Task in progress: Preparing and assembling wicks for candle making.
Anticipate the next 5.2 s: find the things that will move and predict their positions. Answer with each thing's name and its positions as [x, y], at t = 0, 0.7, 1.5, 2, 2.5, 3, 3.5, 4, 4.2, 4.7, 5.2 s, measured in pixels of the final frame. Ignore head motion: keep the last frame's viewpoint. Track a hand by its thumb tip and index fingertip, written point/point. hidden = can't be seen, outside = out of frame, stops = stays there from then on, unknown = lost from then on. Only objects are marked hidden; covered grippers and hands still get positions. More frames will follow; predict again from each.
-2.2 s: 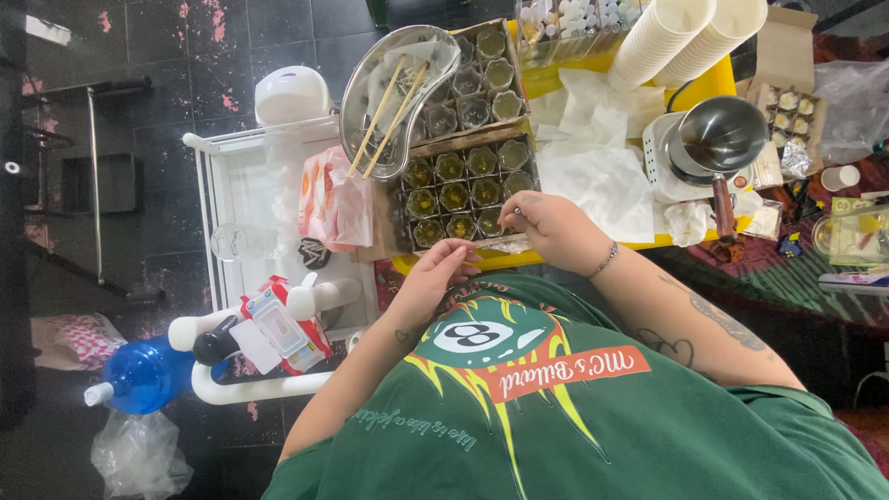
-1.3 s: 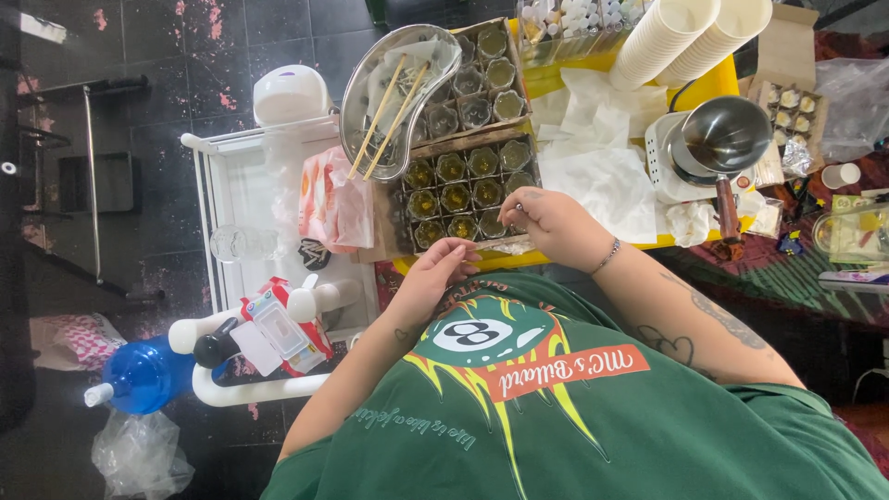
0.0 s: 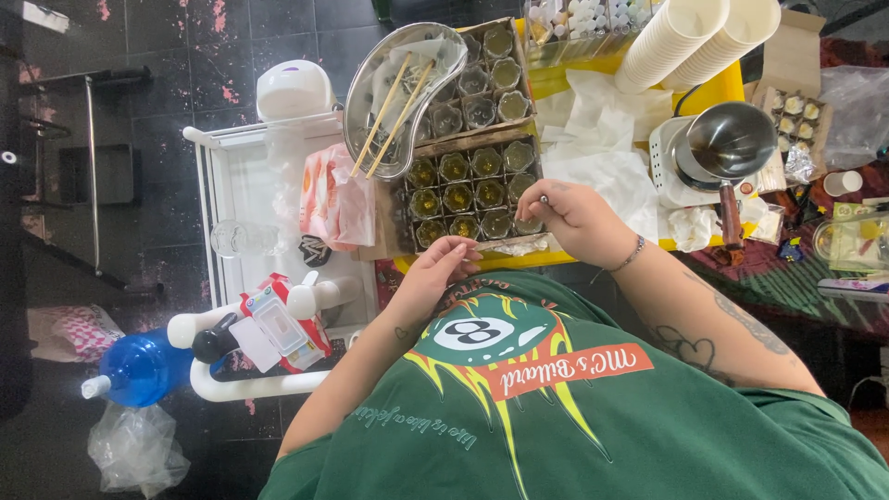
thin metal stirring rod: [542, 203] [544, 180] [507, 181] [503, 177] [504, 180] [500, 184] [506, 172] [542, 150] [535, 139] [503, 149] [503, 141]
right hand: [533, 208]/[526, 213] [536, 185]/[526, 190] [500, 188]/[498, 191] [497, 183]/[495, 184] [497, 186]/[493, 189] [496, 191]/[491, 193] [500, 178]/[498, 181] [532, 154]/[524, 165] [523, 140]/[515, 152] [494, 155]/[495, 158] [491, 147]/[491, 149]

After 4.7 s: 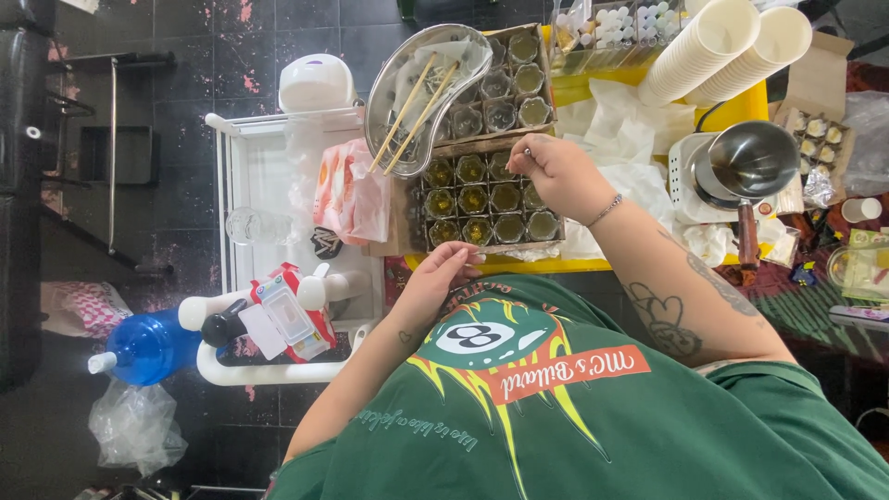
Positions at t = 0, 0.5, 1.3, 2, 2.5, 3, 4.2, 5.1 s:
thin metal stirring rod: [526, 154] [526, 146] [523, 148] [534, 146] [570, 130] [557, 131] [492, 154] [498, 158]
right hand: [517, 160]/[517, 162] [515, 151]/[514, 154] [513, 153]/[514, 159] [522, 150]/[521, 155] [555, 130]/[549, 137] [543, 132]/[535, 140] [487, 161]/[486, 161] [490, 165]/[487, 166]

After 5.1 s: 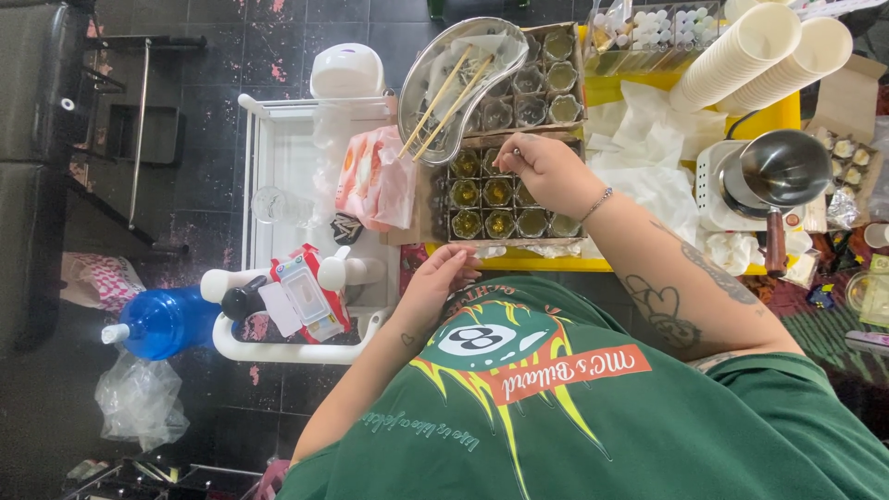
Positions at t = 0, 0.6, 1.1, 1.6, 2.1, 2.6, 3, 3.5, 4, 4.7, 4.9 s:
thin metal stirring rod: [515, 153] [556, 149] [520, 189] [521, 181] [517, 182] [512, 183] [509, 186] [518, 171] [551, 170] [518, 207] [517, 209]
right hand: [507, 159]/[503, 161] [542, 150]/[536, 154] [513, 196]/[509, 197] [515, 186]/[511, 187] [511, 190]/[505, 194] [506, 190]/[502, 192] [506, 196]/[501, 196] [513, 178]/[507, 181] [539, 176]/[530, 181] [514, 214]/[507, 216] [511, 217]/[508, 218]

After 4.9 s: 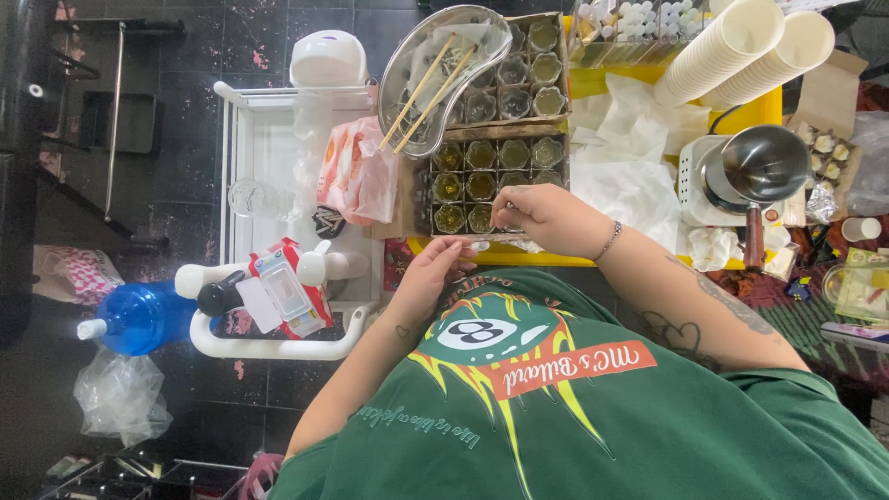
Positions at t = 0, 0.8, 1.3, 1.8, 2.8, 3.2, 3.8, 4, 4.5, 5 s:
thin metal stirring rod: [508, 207] [506, 200] [505, 202] [499, 213] [502, 210] [505, 207] [510, 202] [509, 208] [527, 188] [465, 203]
right hand: [502, 215]/[499, 216] [503, 206]/[500, 210] [498, 209]/[497, 212] [496, 224]/[490, 222] [498, 218]/[494, 219] [499, 217]/[495, 219] [508, 211]/[503, 212] [504, 219]/[500, 221] [517, 196]/[509, 202] [461, 211]/[459, 211]

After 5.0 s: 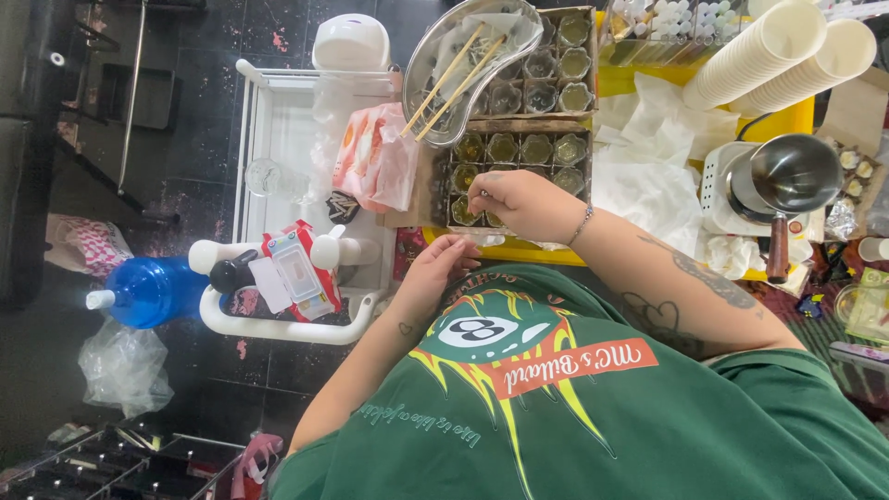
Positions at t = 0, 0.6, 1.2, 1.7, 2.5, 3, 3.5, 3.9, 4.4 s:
thin metal stirring rod: [482, 196] [480, 201] [482, 203] [493, 196] [501, 199] [500, 197] [501, 209] [533, 164] [492, 168]
left hand: [459, 243]/[472, 245] [427, 226]/[463, 245] [412, 225]/[452, 247] [443, 233]/[456, 240] [466, 252]/[467, 236] [469, 253]/[468, 238] stops
right hand: [478, 204]/[475, 204] [478, 211]/[475, 211] [480, 212]/[477, 211] [488, 203]/[482, 206] [493, 207]/[486, 209] [495, 204]/[492, 205] [493, 218]/[489, 219] [521, 168]/[512, 174] [485, 175]/[482, 175]

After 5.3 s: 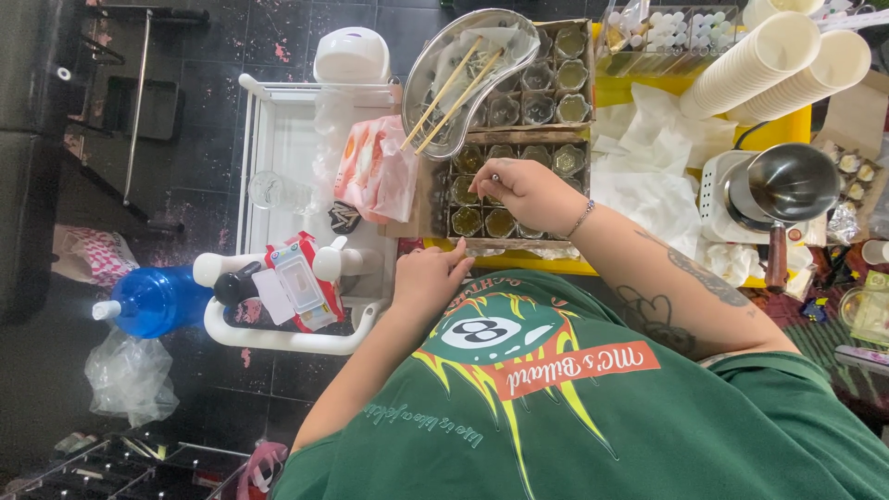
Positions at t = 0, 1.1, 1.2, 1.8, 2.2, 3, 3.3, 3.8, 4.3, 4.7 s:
thin metal stirring rod: [493, 181] [490, 171] [491, 168] [492, 165] [514, 150] [498, 143] [499, 141] [502, 137] [496, 139] [502, 135]
right hand: [483, 187]/[478, 189] [482, 179]/[477, 182] [482, 176]/[480, 180] [483, 172]/[479, 174] [500, 157]/[495, 162] [486, 149]/[483, 156] [487, 148]/[484, 153] [490, 142]/[489, 146] stops

